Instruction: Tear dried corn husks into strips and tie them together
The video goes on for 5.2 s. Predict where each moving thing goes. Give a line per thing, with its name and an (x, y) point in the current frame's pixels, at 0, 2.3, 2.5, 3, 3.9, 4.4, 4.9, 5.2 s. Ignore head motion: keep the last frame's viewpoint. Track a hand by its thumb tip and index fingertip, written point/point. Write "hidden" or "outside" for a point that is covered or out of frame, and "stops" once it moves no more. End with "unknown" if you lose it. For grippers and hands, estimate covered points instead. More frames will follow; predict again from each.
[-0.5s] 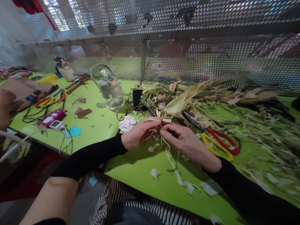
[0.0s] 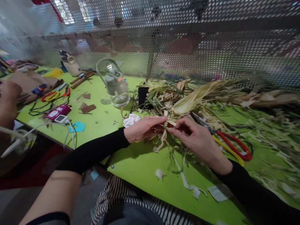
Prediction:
small knotted husk strip: (168, 123) (154, 130) (154, 131) (155, 136) (179, 146) (177, 143) (175, 150) (174, 143)
left hand: (170, 116)/(165, 124) (150, 126)/(152, 133) (151, 126)/(153, 133) (150, 135)/(154, 136) (180, 146)/(179, 145) (186, 152)/(180, 145) (176, 154)/(174, 151) (176, 144)/(176, 141)

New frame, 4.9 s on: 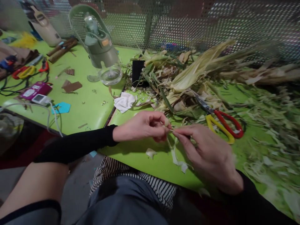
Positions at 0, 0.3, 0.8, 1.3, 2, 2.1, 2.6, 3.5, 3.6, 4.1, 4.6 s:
scissors with red and yellow handles: (214, 115) (214, 115) (214, 115) (214, 115) (214, 115) (214, 115) (214, 115) (214, 115) (214, 115) (221, 116) (256, 108)
large bundle of dried corn husks: (192, 73) (192, 73) (192, 73) (192, 73) (192, 73) (192, 73) (192, 73) (192, 73) (192, 73) (192, 73) (188, 60)
small knotted husk strip: (169, 130) (170, 122) (171, 125) (173, 122) (169, 127) (170, 127) (168, 122) (143, 112) (145, 111) hidden hidden
left hand: (170, 133)/(169, 130) (172, 123)/(171, 121) (175, 125)/(171, 125) (167, 122)/(173, 121) (172, 127)/(172, 126) (173, 127)/(172, 126) (170, 122)/(168, 123) (137, 114)/(144, 115) (137, 111)/(146, 111) (179, 114)/(179, 109) (168, 81)/(175, 84)
right hand: (176, 133)/(173, 132) (174, 130)/(173, 125) (172, 135)/(169, 131) (174, 130)/(170, 123) (171, 126)/(171, 128) (170, 126)/(170, 128) (175, 132)/(169, 127) (196, 115)/(193, 109) (194, 115)/(192, 107) (213, 121)/(228, 122) (240, 119)/(233, 122)

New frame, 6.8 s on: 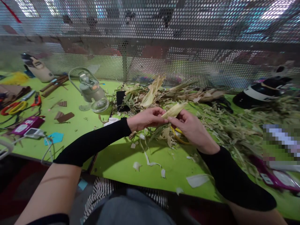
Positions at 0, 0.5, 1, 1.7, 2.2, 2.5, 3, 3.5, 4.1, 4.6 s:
large bundle of dried corn husks: (151, 94) (151, 94) (152, 95) (164, 101) (163, 97) (170, 98) (168, 96) (171, 101) (172, 96) (190, 102)
narrow tapering husk strip: hidden hidden hidden hidden hidden (163, 96) (157, 96) hidden hidden (163, 112)
left hand: (170, 122)/(164, 116) (167, 122)/(159, 118) (144, 106)/(145, 104) (153, 117)/(154, 115) (158, 114)/(155, 111) (159, 111)/(154, 114) (158, 113)/(153, 115) (152, 106)/(150, 109) (164, 110)/(164, 113) (166, 106)/(164, 103)
right hand: (165, 115)/(167, 116) (175, 112)/(177, 111) (177, 123)/(177, 127) (156, 111)/(162, 115) (158, 110)/(160, 112) (161, 109)/(165, 109) (160, 112)/(163, 105) (166, 108)/(167, 111) (172, 108)/(171, 111) (159, 126)/(160, 133)

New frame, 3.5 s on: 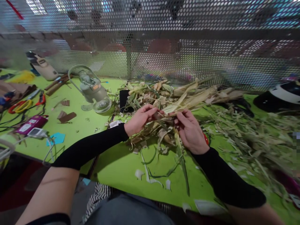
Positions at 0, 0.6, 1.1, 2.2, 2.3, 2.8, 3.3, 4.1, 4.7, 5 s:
large bundle of dried corn husks: (180, 104) (181, 97) (203, 105) (175, 99) (175, 99) (175, 99) (179, 97) (182, 91) (183, 88) (181, 87)
narrow tapering husk strip: hidden hidden (171, 117) (162, 139) (166, 141) (171, 137) hidden hidden hidden hidden
left hand: (157, 108)/(155, 112) (171, 114)/(171, 117) (173, 108)/(171, 105) (165, 123)/(162, 127) (164, 124)/(161, 128) (158, 122)/(159, 124) (163, 107)/(161, 103) (165, 99)/(165, 103) (162, 94)/(160, 104) (162, 94)/(162, 104)
right hand: (174, 111)/(175, 114) (181, 112)/(180, 115) (166, 133)/(167, 141) (160, 128)/(158, 134) (161, 129)/(161, 135) (165, 126)/(166, 128) (185, 115)/(186, 111) (181, 98)/(185, 93) (169, 104)/(175, 102) (172, 100)/(183, 92)

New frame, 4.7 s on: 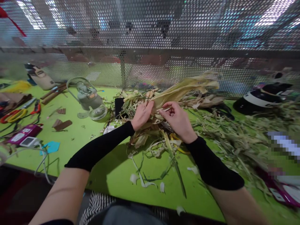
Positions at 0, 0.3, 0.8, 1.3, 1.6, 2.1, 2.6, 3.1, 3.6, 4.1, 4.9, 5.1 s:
scissors with red and yellow handles: (174, 137) (174, 137) (174, 137) (174, 137) (174, 137) (174, 137) (174, 137) (175, 134) (187, 127) (191, 141) (179, 155) (178, 155)
large bundle of dried corn husks: (170, 96) (168, 95) (169, 93) (163, 100) (161, 103) stops
broad pale husk leaf: hidden hidden (156, 126) (187, 111) (170, 120) (146, 151) (157, 147) (157, 176) (159, 177) (150, 154) (148, 158) (148, 158)
long thin husk strip: hidden hidden hidden hidden hidden hidden hidden hidden (191, 153) (222, 178) (213, 179) (211, 179)
left hand: (152, 101)/(151, 110) (152, 101)/(153, 110) (158, 102)/(157, 110) unknown
right hand: (158, 110)/(163, 108) (161, 106)/(170, 99) (158, 117)/(154, 117) (170, 119)/(168, 127) (160, 130)/(166, 133) (148, 170)/(153, 171) (162, 165)/(164, 162) (182, 142)/(181, 140) (188, 137)/(189, 126) (186, 151)/(189, 136) (180, 166)/(176, 154) (179, 167)/(175, 155)

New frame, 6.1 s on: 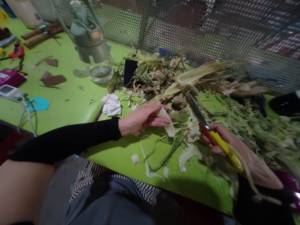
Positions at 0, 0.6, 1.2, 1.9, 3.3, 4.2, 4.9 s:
scissors with red and yellow handles: (210, 133) (187, 143) (184, 145) (204, 124) (211, 127) stops
broad pale husk leaf: (166, 120) (163, 102) (164, 105) (162, 114) (173, 125) (163, 107) (167, 121)
long thin husk strip: (249, 178) (200, 184) (190, 185) (212, 134) hidden hidden hidden
left hand: (160, 103)/(168, 108) (169, 104)/(169, 107) (169, 109)/(168, 113) (169, 111)/(161, 111) (181, 135)/(167, 136) (167, 114)/(167, 118) (173, 135)/(169, 133)
right hand: (201, 145)/(203, 132) (184, 157)/(183, 139) (181, 155)/(183, 145) (210, 131)/(213, 128) (173, 139)/(174, 145) (203, 131)/(201, 135) (173, 138)/(173, 140)

